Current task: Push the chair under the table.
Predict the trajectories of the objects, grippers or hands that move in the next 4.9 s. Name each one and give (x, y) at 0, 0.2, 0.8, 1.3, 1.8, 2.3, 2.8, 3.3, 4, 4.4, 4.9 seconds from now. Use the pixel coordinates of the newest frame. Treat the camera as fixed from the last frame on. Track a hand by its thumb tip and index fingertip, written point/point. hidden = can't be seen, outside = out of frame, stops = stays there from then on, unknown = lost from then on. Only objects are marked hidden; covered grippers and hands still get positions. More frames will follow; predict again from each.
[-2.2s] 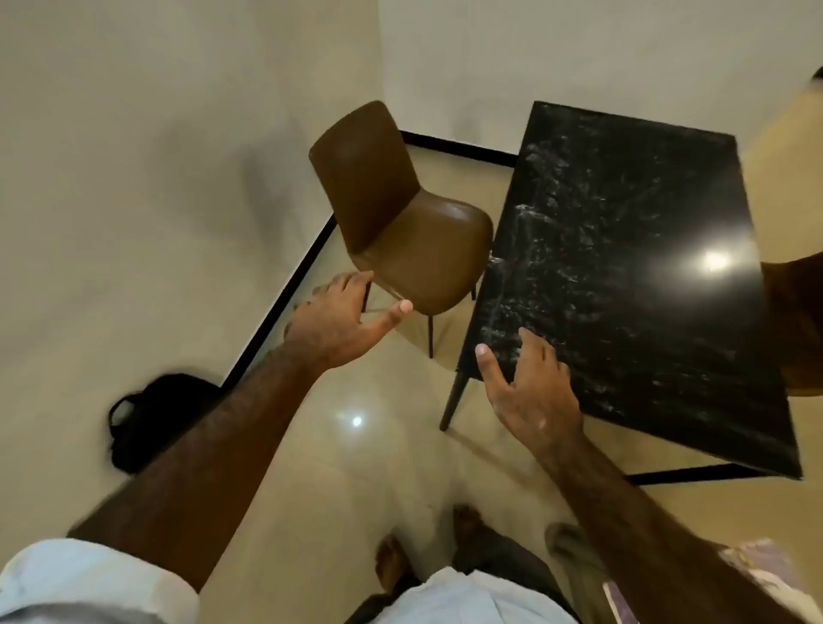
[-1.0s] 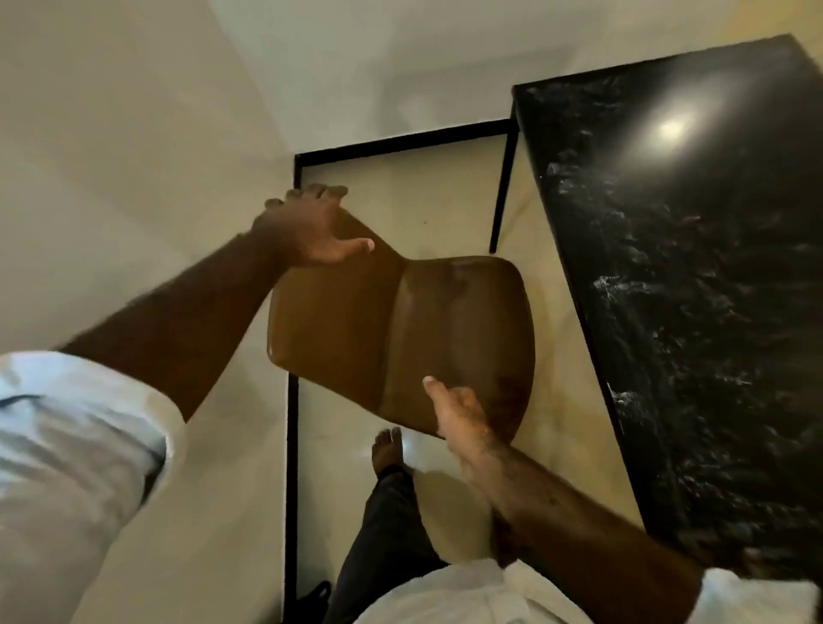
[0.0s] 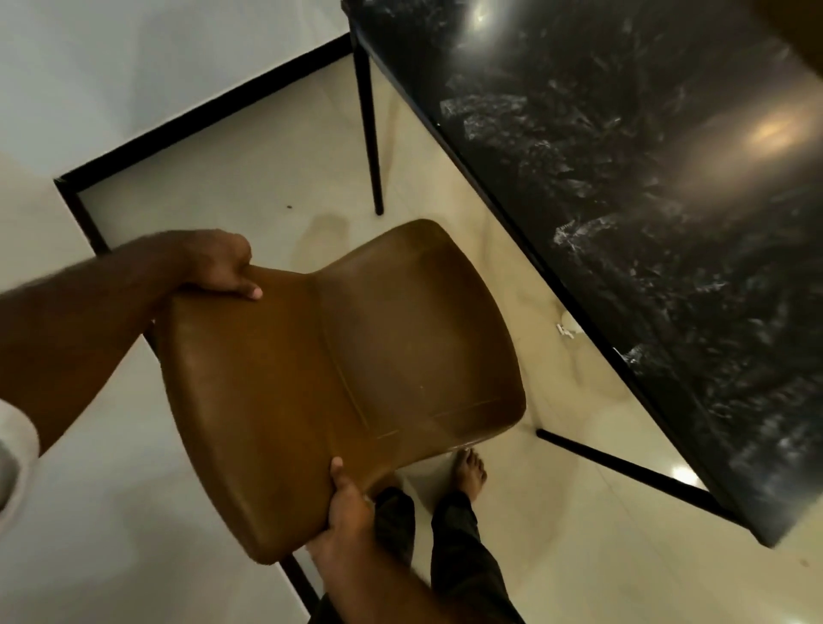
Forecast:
brown chair: (341, 380) (362, 347) (394, 334) (394, 332) (446, 335) stops
left hand: (262, 292)/(238, 278) (289, 275)/(262, 266) (347, 257)/(319, 250) (348, 255)/(317, 237) (583, 315)/(554, 197) unknown
right hand: (327, 462)/(330, 474) (374, 432)/(382, 439) (439, 395)/(448, 414) (437, 390)/(439, 407) (636, 437)/(698, 409) unknown

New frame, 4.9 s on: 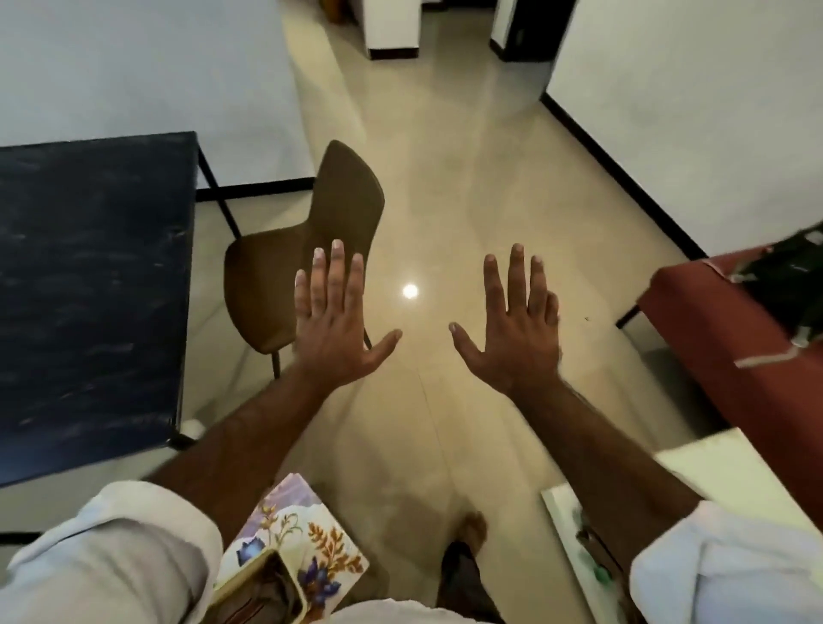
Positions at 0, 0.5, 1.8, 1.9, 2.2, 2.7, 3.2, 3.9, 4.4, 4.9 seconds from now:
brown chair: (306, 244) (306, 244) (329, 234) (328, 234) (325, 237) (286, 263) (282, 268) (284, 267) (283, 267) (268, 252)
left hand: (398, 326)/(350, 259) (399, 229)/(341, 187) (345, 235)/(361, 252) (347, 235)/(363, 247) (347, 241)/(355, 252) (293, 275)/(301, 282) (286, 280)/(294, 290) (292, 280)/(299, 286) (291, 283)/(298, 291) (264, 237)/(246, 264)
right hand: (456, 323)/(499, 258) (418, 213)/(434, 159) (317, 176)/(328, 172) (318, 181)/(330, 178) (320, 184)/(326, 185) (289, 201)/(298, 201) (282, 207)/(291, 207) (287, 204)/(295, 204) (287, 203)/(295, 201) (283, 194)/(277, 189)

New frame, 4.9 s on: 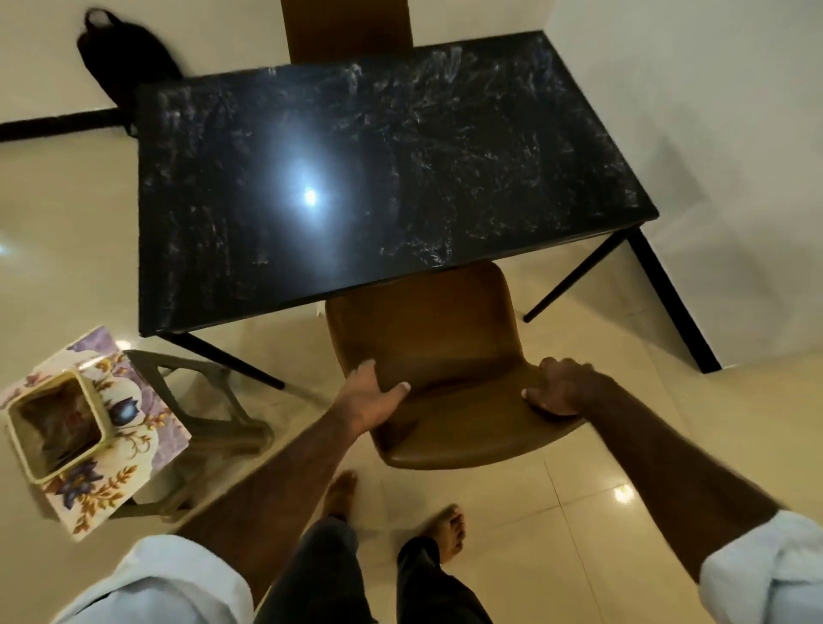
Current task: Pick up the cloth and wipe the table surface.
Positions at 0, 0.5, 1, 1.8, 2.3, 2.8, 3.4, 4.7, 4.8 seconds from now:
brown chair: (444, 371) (384, 363) stops
beige cloth with red stripe: (57, 427) (57, 427) (57, 427) (57, 427) (57, 427) (57, 427) hidden (69, 428) (80, 431)
left hand: (409, 380)/(379, 358) (173, 357)/(86, 191) outside outside outside outside outside (66, 400)/(62, 441) (71, 408)/(63, 448)
right hand: (521, 387)/(544, 370) (226, 384)/(348, 303) outside outside outside outside outside (27, 406)/(20, 436) (39, 408)/(27, 437)

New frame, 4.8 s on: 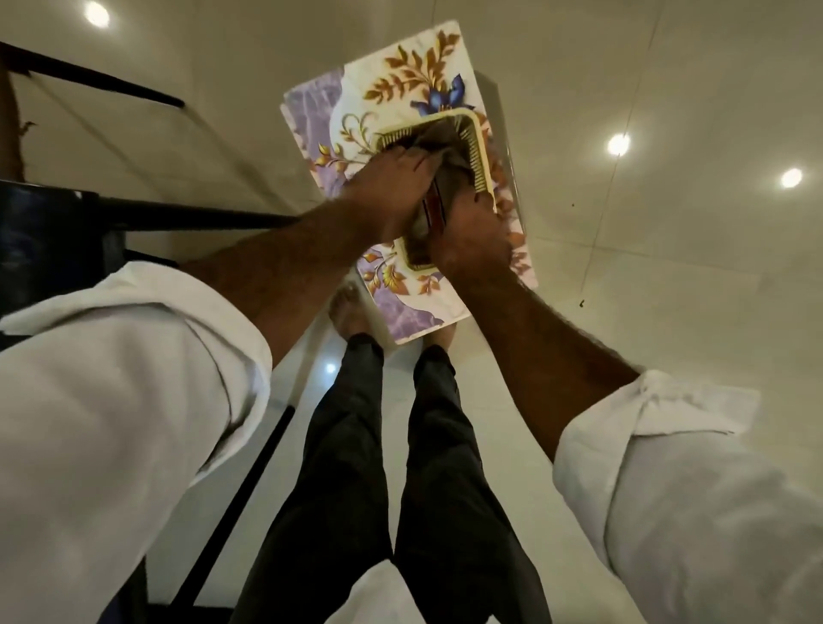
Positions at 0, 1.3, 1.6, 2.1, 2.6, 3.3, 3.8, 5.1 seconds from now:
beige cloth with red stripe: (435, 190) outside outside outside outside outside outside outside
left hand: (412, 209)/(430, 152) outside outside outside unknown
right hand: (433, 214)/(462, 182) outside unknown

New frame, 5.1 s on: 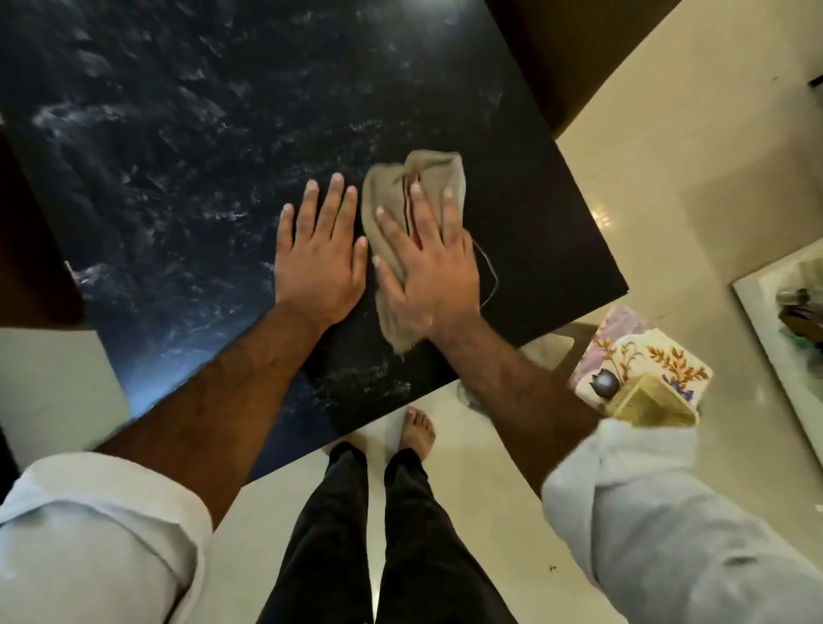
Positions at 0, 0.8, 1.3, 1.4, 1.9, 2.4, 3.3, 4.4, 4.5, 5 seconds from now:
beige cloth with red stripe: (414, 238) (412, 332) (263, 391) (315, 383) (182, 414) (182, 346) (334, 241) (371, 122) (421, 122) (346, 21)
left hand: (363, 233)/(347, 183) (245, 281)/(229, 229) (193, 288)/(185, 232) (173, 279)/(165, 224) (140, 266)/(160, 224) (118, 253)/(149, 220) (153, 202)/(135, 154) (232, 159)/(206, 110) stops
right hand: (378, 258)/(390, 206) (375, 373)/(388, 312) (235, 437)/(243, 374) (282, 429)/(296, 366) (148, 463)/(160, 401) (139, 401)/(148, 341) (300, 250)/(328, 201) (342, 132)/(354, 83) (389, 129)/(409, 82) (314, 28)/outside

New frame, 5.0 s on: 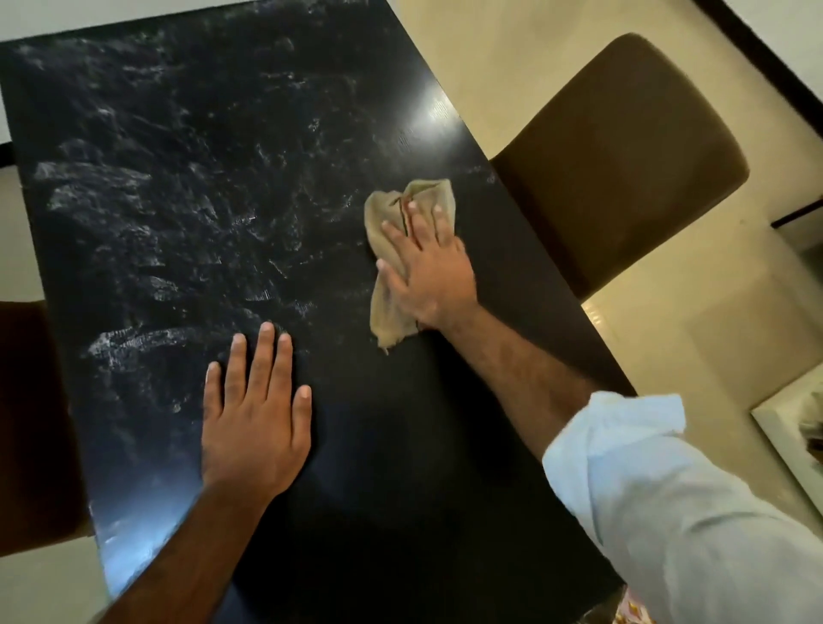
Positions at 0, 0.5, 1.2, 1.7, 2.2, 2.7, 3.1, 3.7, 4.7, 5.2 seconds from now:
beige cloth with red stripe: (409, 251) (401, 261) (307, 406) (239, 434) (169, 428) (117, 391) (130, 470) (169, 397) (331, 248) (308, 480)
left hand: (300, 387)/(275, 337) (297, 385)/(273, 334) (221, 406)/(202, 354) (295, 440)/(271, 385) (230, 432)/(202, 376) (183, 384)/(149, 338) (192, 474)/(163, 420) (222, 414)/(207, 358) (370, 274)/(372, 233) (335, 543)/(357, 484)
right hand: (381, 260)/(390, 219) (368, 269)/(384, 230) (272, 414)/(279, 347) (417, 384)/(423, 350) (415, 384)/(421, 350) (414, 385)/(422, 349) (418, 385)/(422, 348) (415, 382)/(420, 346) (453, 369)/(483, 333) (519, 359)/(533, 337)

